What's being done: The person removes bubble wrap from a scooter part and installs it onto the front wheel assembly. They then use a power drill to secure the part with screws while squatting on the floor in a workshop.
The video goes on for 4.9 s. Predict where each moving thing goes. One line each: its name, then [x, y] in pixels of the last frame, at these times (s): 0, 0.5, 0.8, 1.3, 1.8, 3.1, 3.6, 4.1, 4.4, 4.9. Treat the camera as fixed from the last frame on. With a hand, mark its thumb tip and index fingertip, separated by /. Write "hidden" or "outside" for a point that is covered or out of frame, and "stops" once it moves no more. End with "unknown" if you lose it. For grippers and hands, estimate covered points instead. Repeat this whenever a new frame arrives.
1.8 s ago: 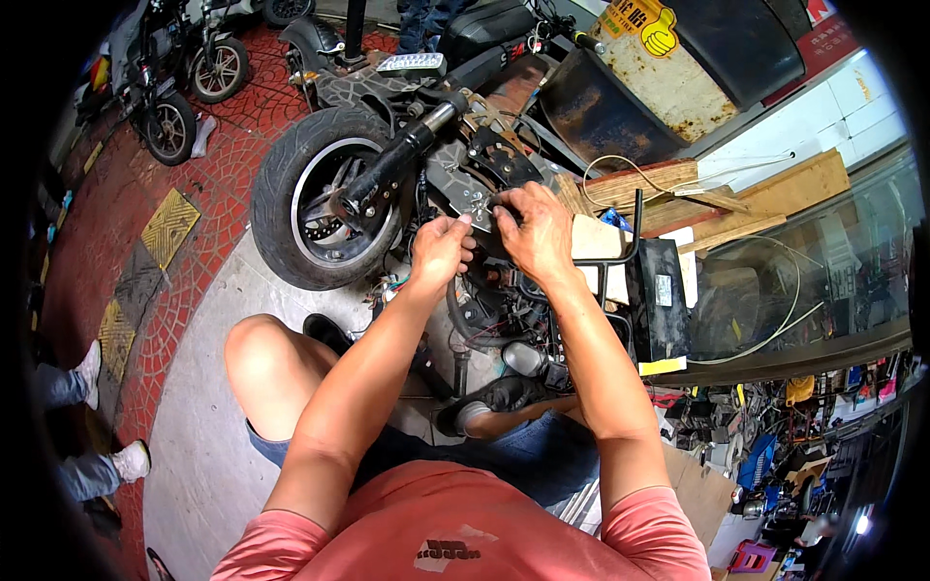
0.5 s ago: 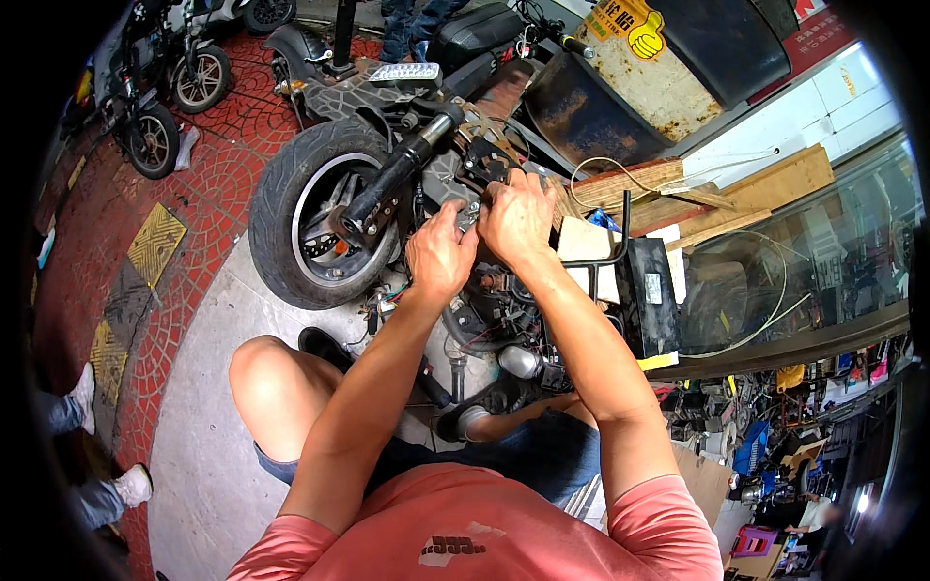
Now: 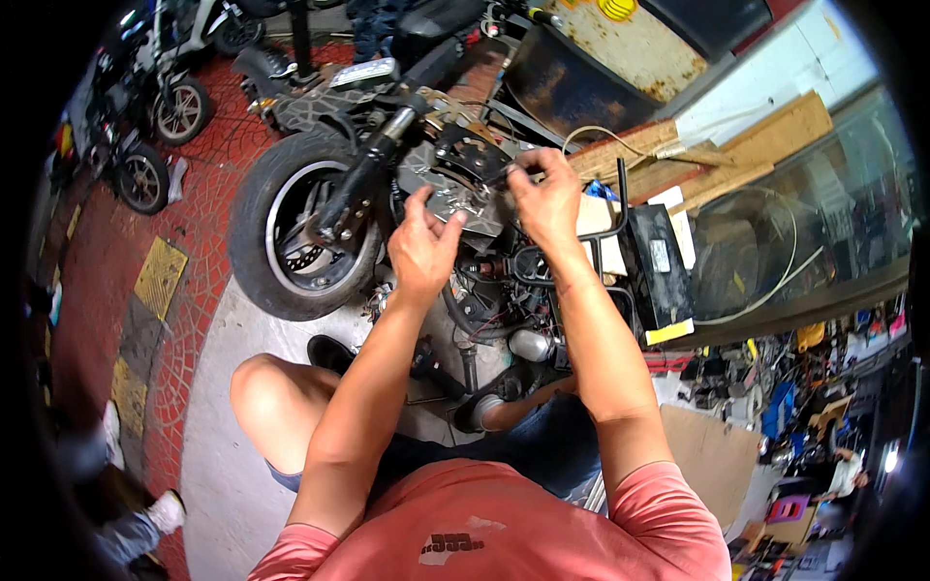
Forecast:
left hand: [458, 217]/[429, 192] [425, 214]/[415, 212] [458, 268]/[453, 271] [406, 194]/[392, 187] [404, 177]/[398, 179] [424, 195]/[419, 184] [456, 214]/[439, 213] [453, 203]/[441, 203] [475, 244]/[470, 247] [545, 227]/[543, 221]
right hand: [518, 173]/[523, 169] [522, 177]/[520, 176] [500, 170]/[494, 166] [495, 161]/[489, 161] [484, 168]/[479, 170] [526, 149]/[505, 165] [514, 155]/[504, 175] [514, 156]/[505, 176] [513, 156]/[503, 179] [511, 155]/[499, 168]

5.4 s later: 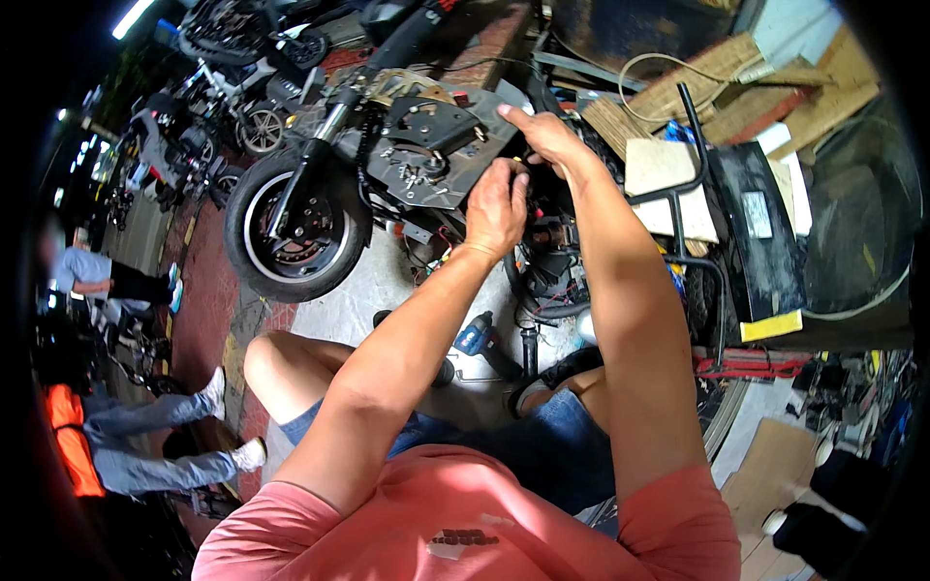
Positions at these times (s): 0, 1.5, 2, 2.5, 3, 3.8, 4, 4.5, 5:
small black metal bracket: hidden hidden [516, 179] [504, 175] [497, 173] [499, 172] [499, 171] [498, 168] [499, 161]
left hand: [523, 177]/[517, 170] [506, 215]/[499, 208] [514, 195]/[508, 189] [497, 189]/[474, 174] [484, 188]/[479, 174] [492, 189]/[484, 175] [493, 189]/[480, 175] [485, 181]/[475, 168] [488, 179]/[475, 191]
right hand: [501, 109]/[514, 136] [493, 145]/[509, 175] [489, 142]/[501, 162] [493, 141]/[494, 164] [518, 143]/[508, 150] [512, 155]/[502, 158] [510, 158]/[501, 159] [498, 156]/[494, 161] [496, 152]/[491, 160]

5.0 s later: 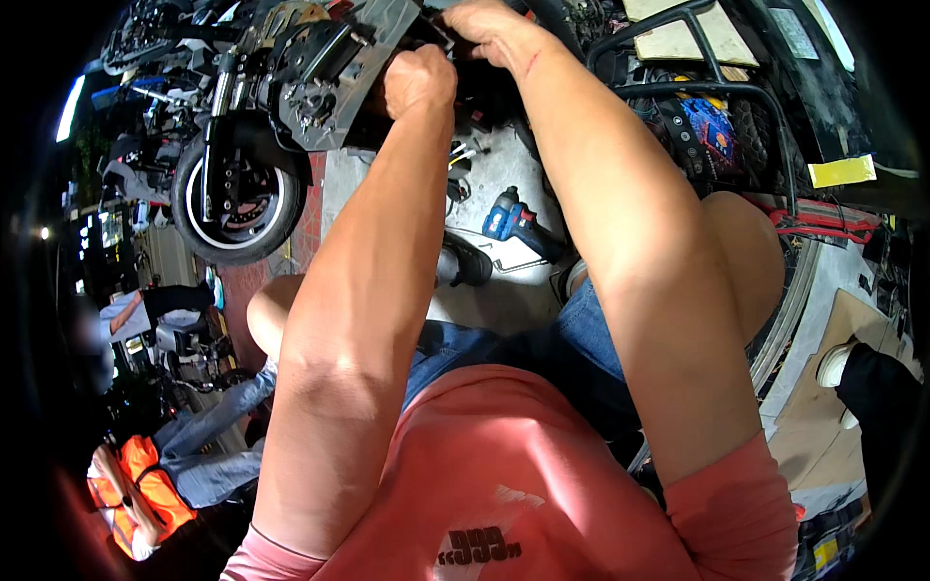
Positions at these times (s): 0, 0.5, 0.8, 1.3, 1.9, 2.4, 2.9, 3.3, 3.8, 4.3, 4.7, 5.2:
small black metal bracket: [434, 28] [438, 33] [441, 35] [437, 37] hidden hidden hidden hidden hidden [451, 44] stops
left hand: [424, 51]/[421, 70] [426, 57]/[422, 64] [430, 57]/[421, 71] [425, 54]/[419, 71] [393, 73]/[384, 91] [390, 76]/[390, 92] [392, 78]/[390, 91] [386, 71]/[390, 82] [412, 66]/[412, 80] [417, 64]/[392, 71] [417, 66]/[408, 78] [416, 66]/[418, 81]
right hand: [429, 19]/[429, 30] [431, 16]/[425, 27] [428, 13]/[427, 32] [427, 13]/[424, 27] [379, 29]/[398, 44] [366, 16]/[398, 42] [373, 22]/[403, 41] [373, 20]/[399, 42] [394, 18]/[420, 43] stops

